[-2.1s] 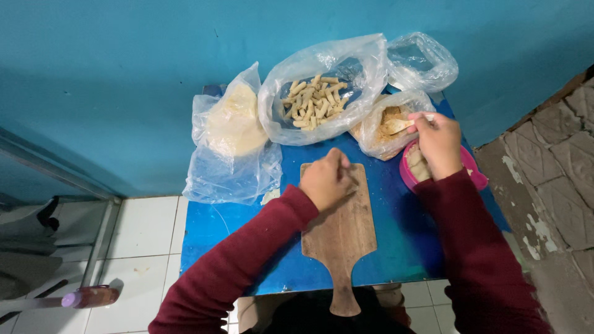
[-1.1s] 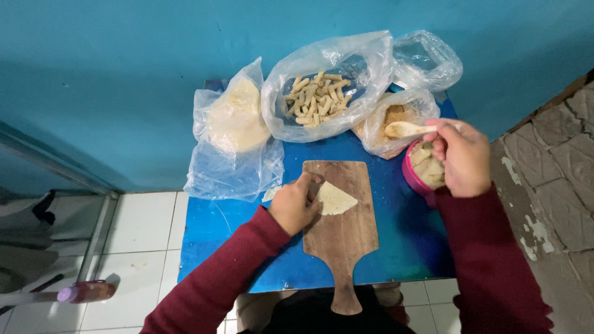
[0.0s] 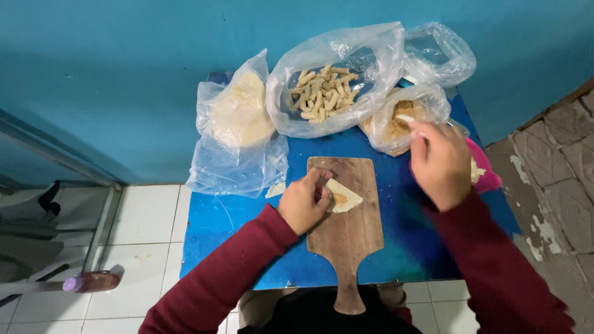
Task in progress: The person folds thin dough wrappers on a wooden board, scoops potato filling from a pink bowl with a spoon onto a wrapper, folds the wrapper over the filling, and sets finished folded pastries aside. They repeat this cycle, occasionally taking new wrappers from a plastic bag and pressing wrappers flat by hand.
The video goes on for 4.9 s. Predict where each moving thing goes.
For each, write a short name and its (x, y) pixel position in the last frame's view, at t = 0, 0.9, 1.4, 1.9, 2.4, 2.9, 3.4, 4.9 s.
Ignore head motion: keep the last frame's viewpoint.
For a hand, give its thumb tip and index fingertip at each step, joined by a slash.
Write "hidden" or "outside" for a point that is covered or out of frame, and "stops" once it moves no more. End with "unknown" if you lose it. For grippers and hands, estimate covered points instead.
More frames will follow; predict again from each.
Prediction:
left hand: (327, 195)/(327, 177) (335, 197)/(338, 179) (335, 203)/(340, 195) (334, 210)/(333, 201) (337, 200)/(334, 193) (332, 191)/(329, 190) (334, 200)/(328, 192) (331, 195)/(328, 187)
right hand: (412, 133)/(409, 124) (354, 192)/(355, 187) (356, 191)/(354, 180) (352, 210)/(348, 198) (346, 203)/(351, 196) (343, 196)/(345, 187) (341, 197)/(350, 186) (343, 196)/(343, 191)

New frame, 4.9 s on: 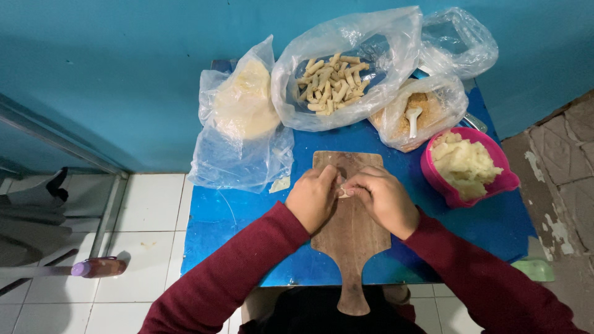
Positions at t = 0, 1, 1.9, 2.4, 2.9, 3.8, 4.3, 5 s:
small triangular dough wrapper: (343, 192) (340, 187) (340, 182) (339, 179) (334, 175) (349, 176) (347, 182) (349, 188)
left hand: (336, 190)/(334, 182) (333, 192)/(337, 180) (332, 186)/(334, 183) (332, 184)/(332, 179) (325, 173)/(327, 167) (342, 177)/(344, 148) (342, 181)/(347, 168) (344, 192)/(350, 174)
right hand: (349, 192)/(349, 186) (350, 191)/(346, 191) (350, 181)/(345, 179) (345, 180)/(345, 177) (353, 184)/(339, 172) (392, 177)/(401, 160) (434, 186)/(445, 180) (439, 198)/(454, 189)

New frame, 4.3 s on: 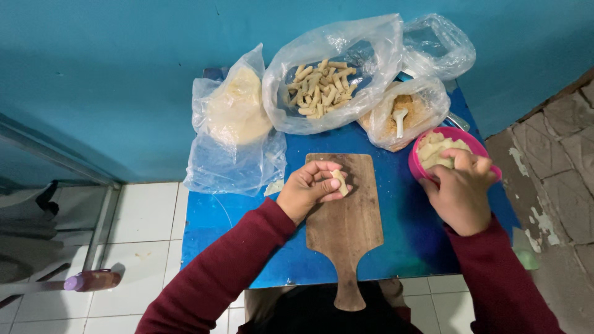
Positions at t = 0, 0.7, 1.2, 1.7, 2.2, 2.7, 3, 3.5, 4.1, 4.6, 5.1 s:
small triangular dough wrapper: (340, 183) (342, 188) (346, 194) (343, 193) (345, 196) (346, 201) (344, 196) (345, 198) (345, 199) (349, 203) (348, 204)
left hand: (334, 182)/(339, 169) (337, 193)/(342, 175) (339, 197)/(346, 180) (336, 194)/(342, 178) (338, 198)/(346, 182) (339, 204)/(350, 186) (337, 197)/(346, 180) (339, 200)/(348, 182) (338, 200)/(349, 181) (342, 205)/(353, 187) (342, 206)/(354, 179)
right hand: (424, 184)/(434, 178) (429, 196)/(442, 186) (376, 212)/(364, 186) (374, 211)/(349, 195) (390, 201)/(349, 193) (385, 205)/(360, 189) (374, 217)/(348, 197) (383, 213)/(357, 196) (380, 209)/(357, 195) (379, 206)/(356, 186) (384, 208)/(350, 195)

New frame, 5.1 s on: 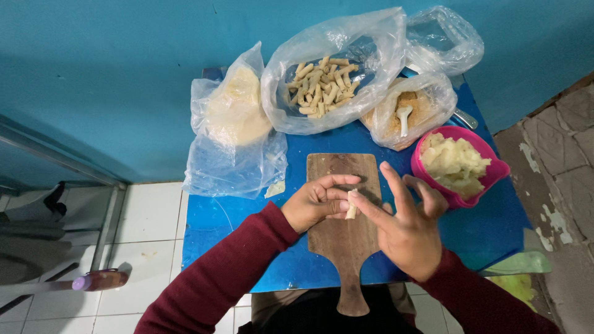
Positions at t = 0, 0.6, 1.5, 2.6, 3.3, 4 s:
small triangular dough wrapper: (352, 204) (353, 204) (349, 201) (348, 196) (349, 197) (332, 130)
left hand: (346, 207)/(358, 179) (346, 206)/(357, 176) (340, 201)/(352, 173) (340, 198)/(350, 170) (340, 200)/(351, 170) (319, 139)/(317, 114)
right hand: (388, 208)/(354, 196) (393, 203)/(359, 189) (390, 213)/(360, 203) (378, 225)/(356, 204) (383, 221)/(360, 205) (426, 217)/(447, 174)

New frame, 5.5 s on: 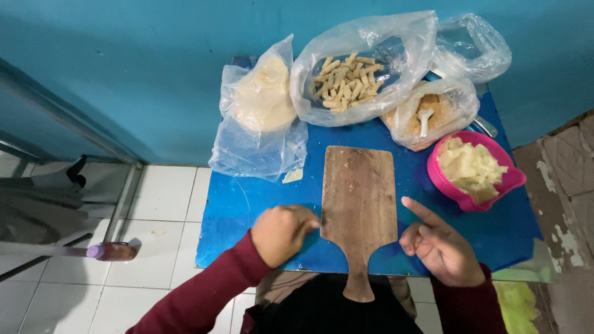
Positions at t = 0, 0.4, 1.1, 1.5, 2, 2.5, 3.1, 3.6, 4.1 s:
clear plastic bag of dough wrappers: (260, 115) (260, 115) (260, 102) (260, 99) (256, 97) (252, 93) (247, 93) stops
left hand: (314, 222)/(314, 226) (246, 169)/(254, 141) (273, 123)/(264, 122) (257, 111)/(258, 101) (250, 98)/(249, 89) (269, 93)/(271, 81) (242, 87)/(241, 89) (242, 94)/(239, 98) (256, 82)/(260, 74)
right hand: (426, 229)/(405, 204) (423, 231)/(404, 205) (387, 244)/(402, 202) (348, 264)/(370, 204) (347, 260)/(364, 206) (348, 262)/(365, 208) (349, 261)/(361, 208) (348, 259)/(360, 208) (346, 259)/(356, 208)

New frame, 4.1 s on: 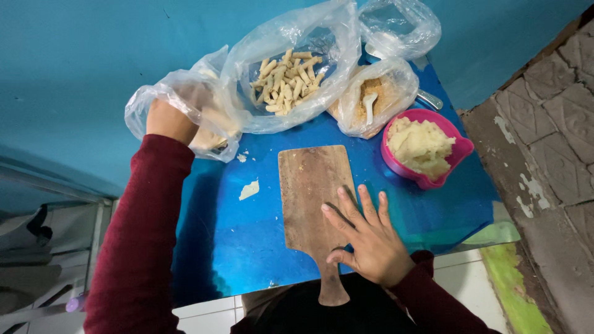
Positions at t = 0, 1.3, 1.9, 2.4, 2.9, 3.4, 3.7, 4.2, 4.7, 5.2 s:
clear plastic bag of dough wrappers: (188, 107) (196, 129) stops
stack of triangular dough wrappers: hidden (229, 188) (221, 191) (249, 184) (228, 181) (311, 182) (312, 180) (319, 168) (323, 169) (313, 167)
pink bowl of mashed potato: (423, 148) (423, 148) (423, 148) (423, 148) (423, 148) (423, 148) (424, 144) (415, 139) (421, 143) (421, 143)
left hand: (198, 97)/(201, 87) (226, 194)/(223, 183) (221, 191)/(224, 182) (249, 187)/(246, 186) (224, 182)/(229, 178) (302, 181)/(310, 177) (305, 175)/(312, 168) (293, 175)/(312, 159) (287, 164)/(302, 154) (299, 181)/(316, 167)
right hand: (326, 259)/(325, 206) (331, 257)/(331, 206) (336, 239)/(330, 191) (318, 211)/(311, 169) (385, 172)/(404, 131) (395, 203)/(414, 166) (439, 180)/(525, 132) (405, 171)/(417, 140) (329, 171)/(322, 138) (317, 185)/(315, 172)

